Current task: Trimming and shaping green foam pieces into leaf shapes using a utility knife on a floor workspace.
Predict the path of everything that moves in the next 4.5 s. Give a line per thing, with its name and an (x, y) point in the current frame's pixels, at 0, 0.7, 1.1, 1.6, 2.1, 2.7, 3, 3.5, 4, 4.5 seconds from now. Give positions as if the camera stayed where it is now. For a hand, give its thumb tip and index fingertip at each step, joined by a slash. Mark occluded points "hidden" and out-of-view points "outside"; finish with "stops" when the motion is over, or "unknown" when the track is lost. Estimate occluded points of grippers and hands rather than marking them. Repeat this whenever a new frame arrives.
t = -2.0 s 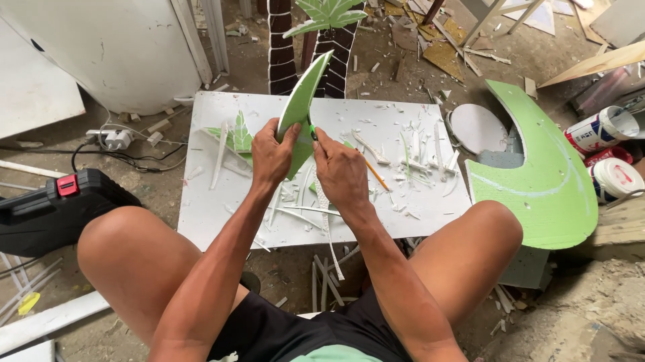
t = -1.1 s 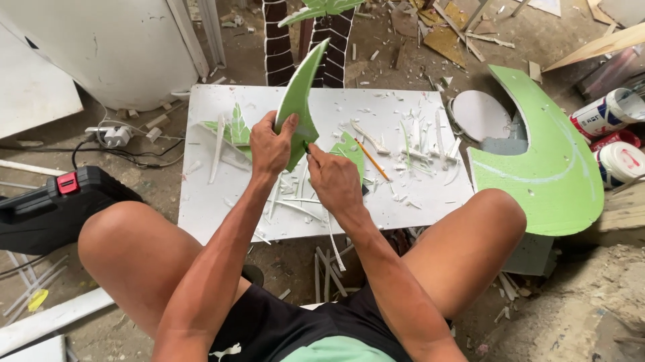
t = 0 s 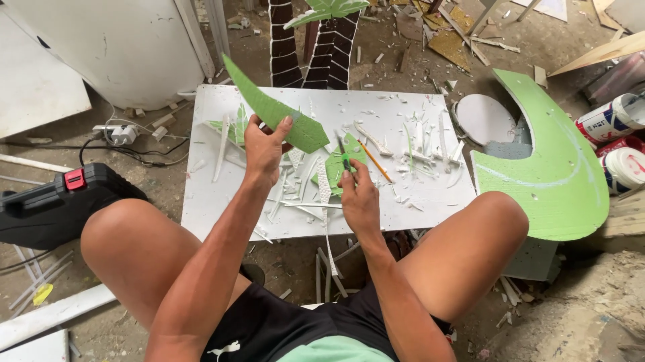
curved green foam leaf piece: (279, 114) (269, 112) (267, 113) (270, 115) (274, 101) (298, 114) (302, 110) (301, 108) (299, 106) (294, 103)
green utility knife: (346, 162) (320, 138) (317, 143) (315, 148) (348, 155) (343, 152) (332, 129) (320, 121) (314, 127) (306, 134)
left hand: (290, 117)/(276, 115) (284, 115)/(271, 109) (283, 114)/(270, 109) (282, 117)/(269, 112) (277, 108)/(263, 91) (294, 114)/(292, 104) (293, 115)/(295, 101) (292, 113)/(295, 98) (288, 112)/(290, 98) (284, 110)/(287, 95)
right hand: (345, 172)/(346, 162) (322, 147)/(322, 135) (320, 156)/(323, 145) (312, 159)/(314, 148) (349, 165)/(350, 156) (343, 161)/(343, 154) (334, 141)/(334, 126) (323, 132)/(321, 120) (318, 139)/(317, 128) (313, 147)/(311, 135)

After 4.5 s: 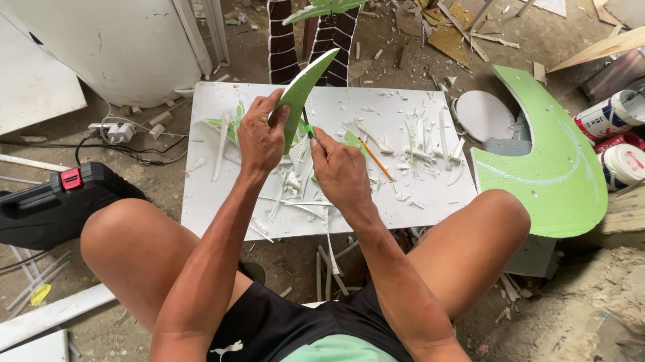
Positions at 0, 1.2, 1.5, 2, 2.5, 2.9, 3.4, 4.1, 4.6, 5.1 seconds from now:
curved green foam leaf piece: (295, 99) (282, 88) (276, 87) (299, 123) (349, 142) (333, 113) (297, 121) (299, 133) stops
green utility knife: (308, 130) (293, 158) (302, 169) (380, 124) (411, 120) (383, 157) (358, 119) (296, 100) (290, 97) (297, 121)
left hand: (285, 105)/(288, 90) (274, 94)/(271, 83) (268, 93)/(264, 82) (291, 122)/(292, 112) (316, 161)/(314, 142) (311, 132)/(306, 121) (277, 103)/(279, 96) (286, 112)/(288, 108) (285, 111)/(286, 108) (281, 110)/(282, 107)
right hand: (315, 143)/(313, 131) (295, 170)/(295, 159) (309, 178)/(308, 172) (365, 127)/(364, 133) (395, 119)/(400, 124) (382, 136)/(379, 134) (355, 132)/(356, 117) (304, 110)/(297, 95) (297, 105)/(292, 91) (303, 134)/(300, 117)

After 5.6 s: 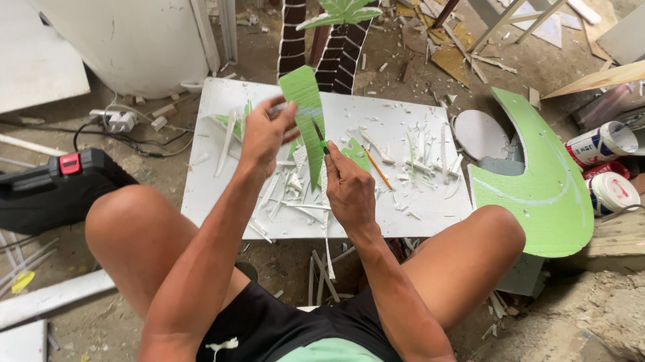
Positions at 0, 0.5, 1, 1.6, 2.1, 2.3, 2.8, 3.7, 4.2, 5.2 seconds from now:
curved green foam leaf piece: (307, 117) (295, 103) (285, 95) (279, 115) (335, 169) (328, 176) (316, 149) stops
green utility knife: (324, 145) (319, 147) (317, 166) (376, 137) (389, 104) (377, 98) (337, 122) (327, 113) (326, 112) (324, 109)
left hand: (294, 103)/(284, 98) (300, 120)/(299, 117) (290, 109)/(288, 108) (294, 118)/(291, 123) (336, 139)/(328, 117) (340, 138)/(346, 130) (312, 120)/(307, 113) stops
right hand: (329, 156)/(328, 140) (323, 158)/(322, 144) (320, 178)/(320, 166) (364, 135)/(370, 136) (370, 112)/(381, 104) (360, 110)/(370, 103) (338, 134)/(340, 121) (325, 125)/(328, 111) stops

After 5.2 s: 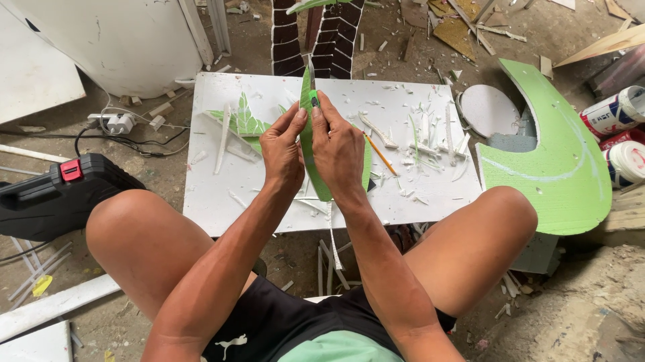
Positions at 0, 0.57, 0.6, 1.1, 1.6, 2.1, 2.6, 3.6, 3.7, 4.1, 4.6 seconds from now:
curved green foam leaf piece: (306, 139) (305, 139) (305, 139) (301, 137) (308, 114) (298, 108) (296, 104) (293, 89) (292, 88) (289, 86) (285, 83)
green utility knife: (313, 98) (310, 106) (310, 106) (307, 116) (320, 106) (307, 103) (306, 114) (305, 124) (304, 123) (302, 131) (302, 150)
left hand: (304, 111)/(297, 101) (300, 112)/(294, 101) (300, 111)/(293, 101) (293, 106)/(286, 97) (291, 99)/(298, 91) (287, 106)/(293, 96) (284, 102)/(290, 91) (280, 103)/(294, 95) (279, 102)/(293, 94) (274, 98)/(287, 90) (270, 93)/(279, 83)
right hand: (316, 111)/(318, 95) (312, 119)/(314, 102) (312, 120)/(314, 102) (308, 131)/(307, 111) (321, 121)/(322, 106) (309, 120)/(310, 103) (310, 129)/(310, 112) (308, 138)/(308, 123) (308, 139)/(306, 123) (307, 147)/(305, 130) (309, 166)/(306, 148)

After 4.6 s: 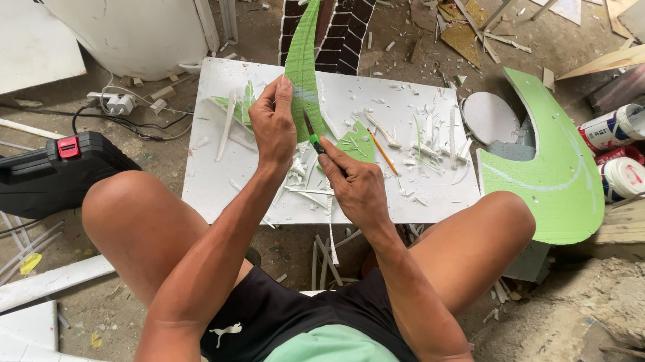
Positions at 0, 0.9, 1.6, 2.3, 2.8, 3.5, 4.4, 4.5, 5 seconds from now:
curved green foam leaf piece: (301, 72) (275, 60) (309, 77) (336, 118) (309, 121) (314, 97) (306, 89) (305, 90) (311, 93)
green utility knife: (314, 141) (336, 168) (365, 128) (370, 141) (356, 117) (339, 95) (336, 100) stops
left hand: (286, 82)/(295, 72) (275, 70)/(274, 65) (314, 100)/(304, 83) (341, 137)/(331, 120) (312, 94)/(309, 84) (321, 95)/(320, 82) (312, 88)/(309, 74) (310, 87)/(309, 74) (314, 90)/(313, 78)
right hand: (321, 158)/(318, 139) (341, 182)/(336, 173) (335, 135)/(345, 135) (344, 144)/(351, 136) (355, 132)/(356, 116) (343, 105)/(342, 88) (341, 117)/(338, 93) stops

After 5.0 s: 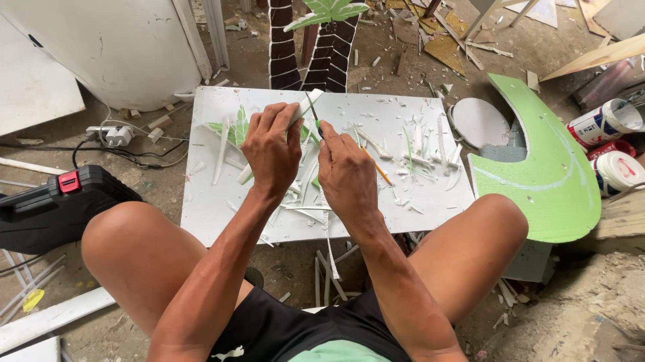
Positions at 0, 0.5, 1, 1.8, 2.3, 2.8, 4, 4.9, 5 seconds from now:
curved green foam leaf piece: (296, 119) (292, 158) (312, 149) (306, 144) (301, 141) (301, 138) (298, 127) (297, 134) (294, 135)
green utility knife: (319, 125) (358, 110) (339, 132) (327, 94) (318, 111) (341, 120) (327, 127) (351, 113) (347, 113)
left hand: (299, 116)/(297, 105) (294, 120)/(289, 109) (311, 134)/(309, 121) (298, 130)/(294, 104) (294, 127)/(290, 101) (297, 120)/(292, 107) (291, 115)/(284, 106) stops
right hand: (326, 140)/(320, 120) (352, 119)/(363, 100) (324, 139)/(338, 123) (328, 113)/(331, 88) (320, 129)/(321, 108) (345, 137)/(346, 116) (334, 143)/(330, 124) (357, 126)/(354, 113) (349, 126)/(352, 109)

